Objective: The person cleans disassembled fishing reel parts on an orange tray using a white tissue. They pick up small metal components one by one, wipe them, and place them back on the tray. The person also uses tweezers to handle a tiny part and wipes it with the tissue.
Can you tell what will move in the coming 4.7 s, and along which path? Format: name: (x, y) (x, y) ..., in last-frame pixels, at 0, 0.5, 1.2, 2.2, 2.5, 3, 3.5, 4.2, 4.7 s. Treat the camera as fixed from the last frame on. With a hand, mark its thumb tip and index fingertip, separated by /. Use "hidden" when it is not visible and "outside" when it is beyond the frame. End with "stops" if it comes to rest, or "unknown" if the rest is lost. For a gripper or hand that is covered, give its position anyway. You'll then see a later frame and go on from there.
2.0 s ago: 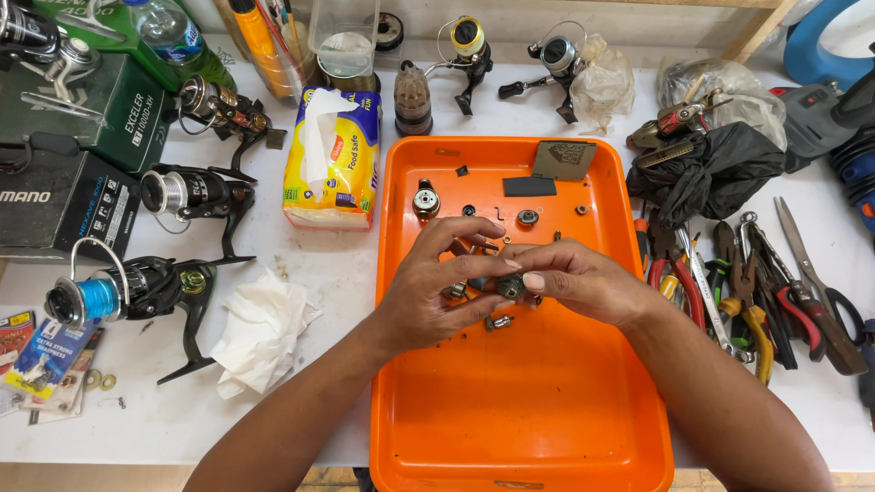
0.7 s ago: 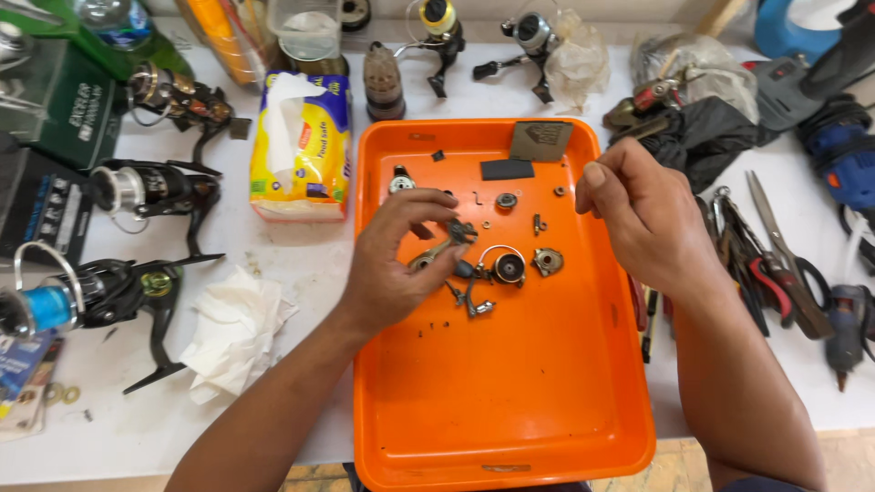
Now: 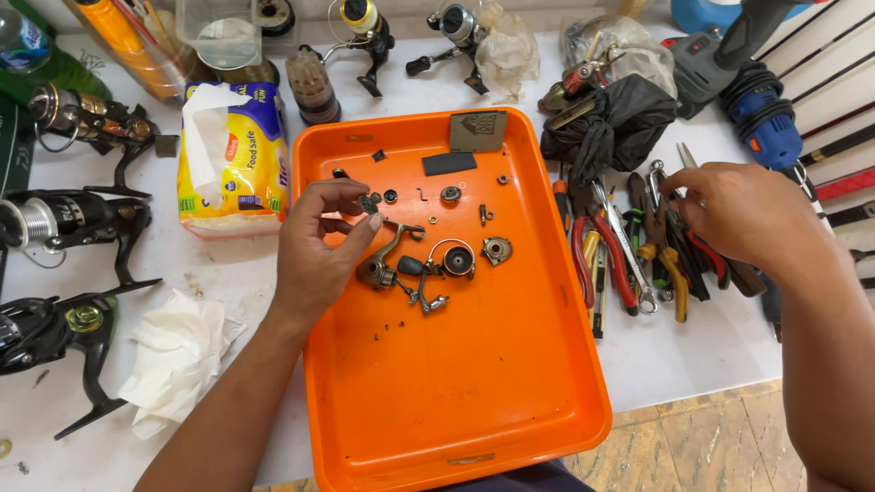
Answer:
black plastic bag: (611, 126) (610, 122) (593, 99) (612, 103) stops
right hand: (693, 200)/(668, 198) (621, 155)/(618, 153) (599, 128)/(607, 120) (607, 126)/(604, 124) (557, 196)/(554, 186) (596, 196)/(586, 183) (721, 216)/(714, 218) (698, 222)/(704, 216) (660, 243)/(686, 245)

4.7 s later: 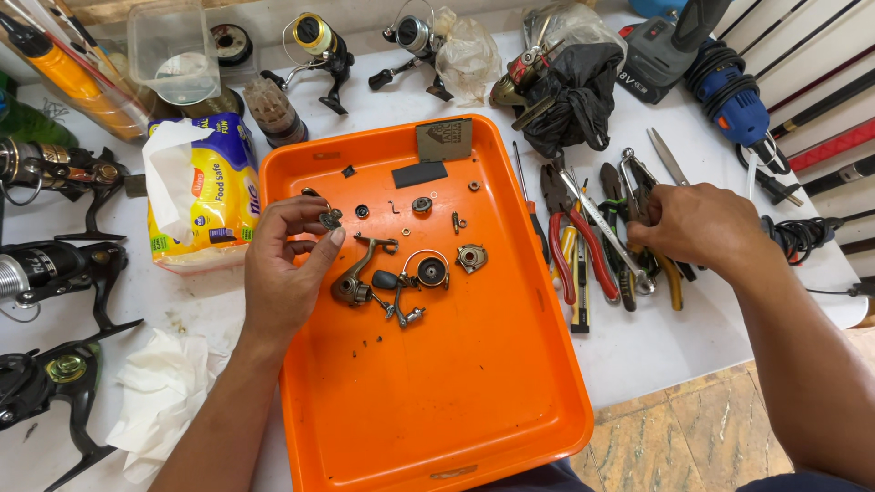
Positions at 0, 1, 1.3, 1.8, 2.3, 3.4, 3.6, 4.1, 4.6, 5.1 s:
small dark metal reel part: (330, 217) (333, 220) (332, 218) (332, 217) (333, 218) (334, 219) (336, 218) (336, 219) (345, 227) (344, 226)
right hand: (633, 233)/(659, 232) (628, 204)/(638, 217) (694, 187)/(705, 190) (661, 199)/(678, 203) (656, 196)/(672, 177) (702, 188)/(704, 187) (703, 177)/(702, 180) (705, 180)/(705, 175) (702, 198)/(709, 209) (728, 158)/(733, 152)

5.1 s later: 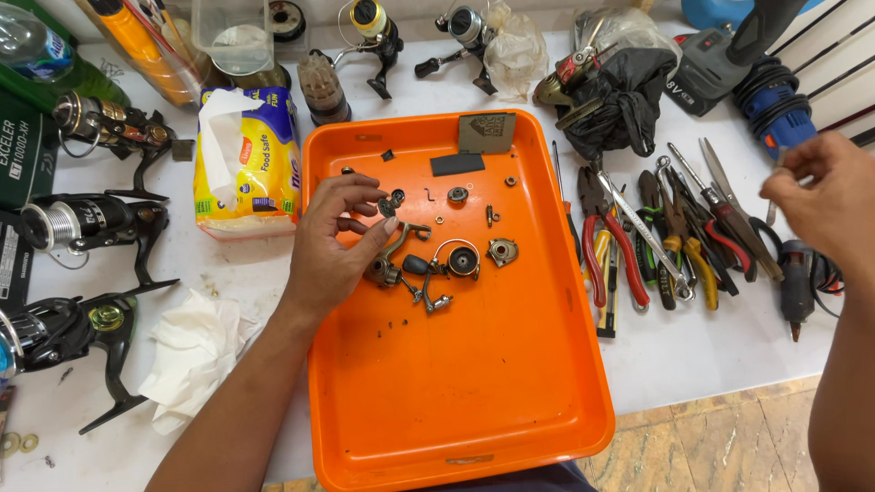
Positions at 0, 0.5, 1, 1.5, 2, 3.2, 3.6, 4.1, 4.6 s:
small dark metal reel part: (388, 205) (399, 228) (408, 245) (405, 244) (403, 244) (408, 245) (406, 245) (403, 240) (400, 236)
metal tweezers: (774, 198) (504, 230) (443, 238) (433, 244) (428, 243) (426, 245) (423, 244) (440, 235) (466, 214)
left hand: (393, 220)/(385, 197) (399, 241)/(397, 216) (410, 254)/(405, 236) (412, 253)/(406, 230) (411, 254)/(407, 231) (413, 254)/(410, 231) (414, 253)/(408, 232) (409, 250)/(405, 226) (407, 247)/(403, 223)
right hand: (777, 174)/(784, 169) (525, 252)/(515, 230) (462, 239)/(447, 231) (446, 249)/(437, 238) (440, 245)/(434, 246) (436, 245)/(437, 252) (434, 246)/(435, 253) (449, 238)/(442, 233) (467, 221)/(466, 207)

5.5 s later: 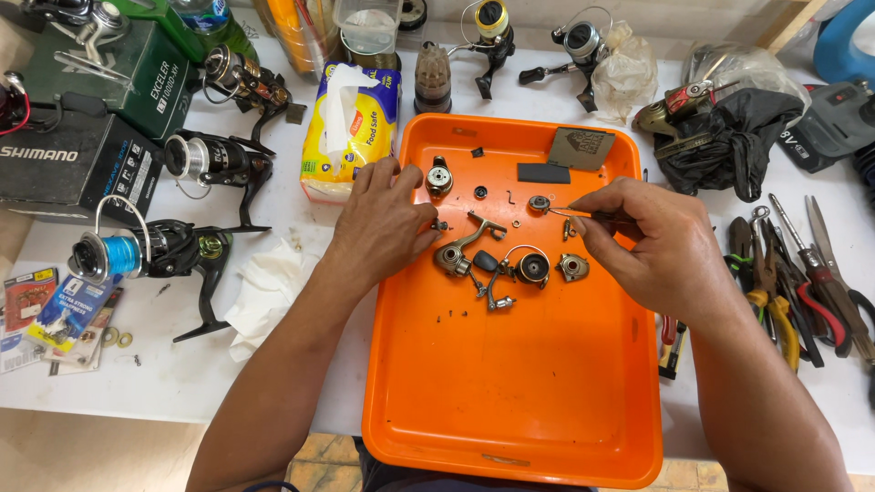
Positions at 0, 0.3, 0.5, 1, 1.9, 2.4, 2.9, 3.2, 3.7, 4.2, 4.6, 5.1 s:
metal tweezers: (582, 215) (579, 215) (576, 217) (566, 218) (555, 229) (549, 230) (559, 229) (555, 238) (545, 229) (573, 208) (593, 228) (563, 318)
tiny dark metal piece: (548, 209) (544, 211) (541, 212) (535, 214) (523, 227) (519, 227) (526, 228) (520, 234) (512, 225) hidden hidden hidden
white tissue: (271, 287) (271, 287) (271, 287) (271, 287) (270, 228) (267, 320) (328, 214) (463, 212) (516, 239) (509, 246) (488, 224) (507, 230)
crumpled white tissue: hidden hidden hidden hidden (296, 271) (284, 299) stops
left hand: (440, 228)/(424, 221) (435, 226)/(420, 221) (434, 222)/(420, 217) (301, 267)/(283, 241) (241, 270)/(253, 266) (263, 302)/(250, 289) (311, 228)/(316, 209) (446, 204)/(450, 179) (497, 219)/(506, 228) (504, 234)/(503, 227) (483, 209)/(489, 180) (499, 223)/(492, 181)
right hand: (579, 222)/(581, 214) (578, 225)/(576, 215) (574, 224)/(574, 216) (565, 225)/(566, 217) (556, 235)/(554, 226) (549, 234)/(548, 227) (559, 235)/(558, 227) (557, 244)/(554, 235) (550, 230)/(544, 223) (570, 213)/(568, 195) (595, 233)/(603, 233) (570, 332)/(569, 316)

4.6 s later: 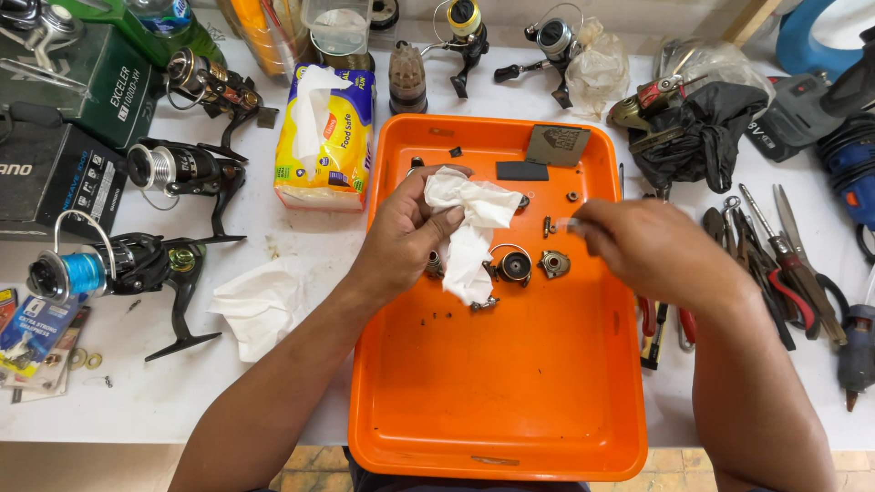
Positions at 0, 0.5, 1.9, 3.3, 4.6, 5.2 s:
metal tweezers: (574, 225) (548, 316) stops
white tissue: (469, 225) (489, 231) (482, 261) (491, 248) stops
left hand: (464, 211)/(468, 181) (480, 224)/(472, 182) (475, 236)/(482, 186) (472, 229)/(484, 196) (483, 260)/(488, 190) (486, 251)/(483, 190)
right hand: (576, 231)/(584, 230) (555, 329)/(553, 313) (497, 237)/(495, 227) (516, 212)/(513, 195) (496, 231)/(503, 233) (490, 229)/(497, 226)

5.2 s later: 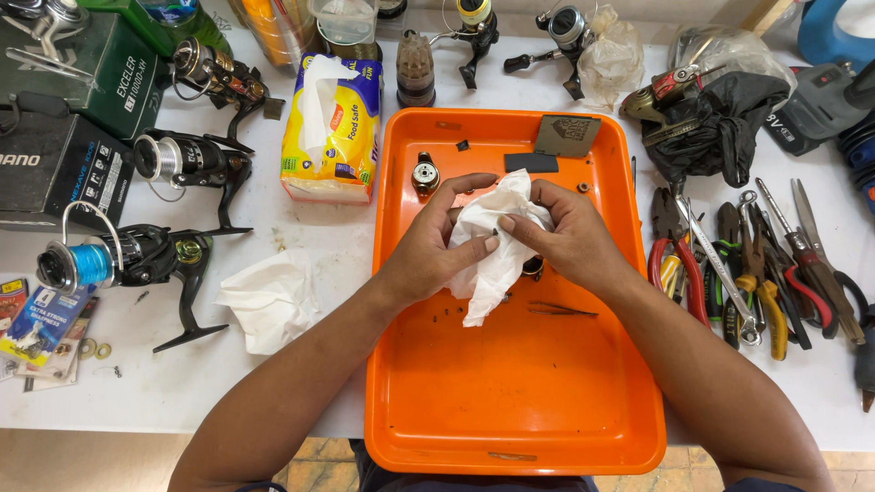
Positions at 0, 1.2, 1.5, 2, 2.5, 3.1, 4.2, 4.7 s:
tiny dark metal piece: (494, 232) (495, 219) (493, 216) hidden hidden hidden hidden (497, 214)
white tissue: (495, 243) (492, 232) (493, 235) (481, 237) (484, 245) (481, 255) (482, 243) (482, 238)
left hand: (492, 243)/(489, 181) (475, 223)/(478, 174) (475, 216)/(486, 178) (484, 218)/(479, 213) (485, 235)/(490, 206) (496, 229)/(491, 184) (489, 223)/(477, 185) (485, 222)/(474, 185)
right hand: (497, 220)/(504, 217) (504, 217)/(506, 214) (520, 202)/(518, 198) (518, 205)/(516, 202) (506, 213)/(507, 210) (503, 219)/(502, 223) (512, 218)/(510, 201) (517, 214)/(518, 204)

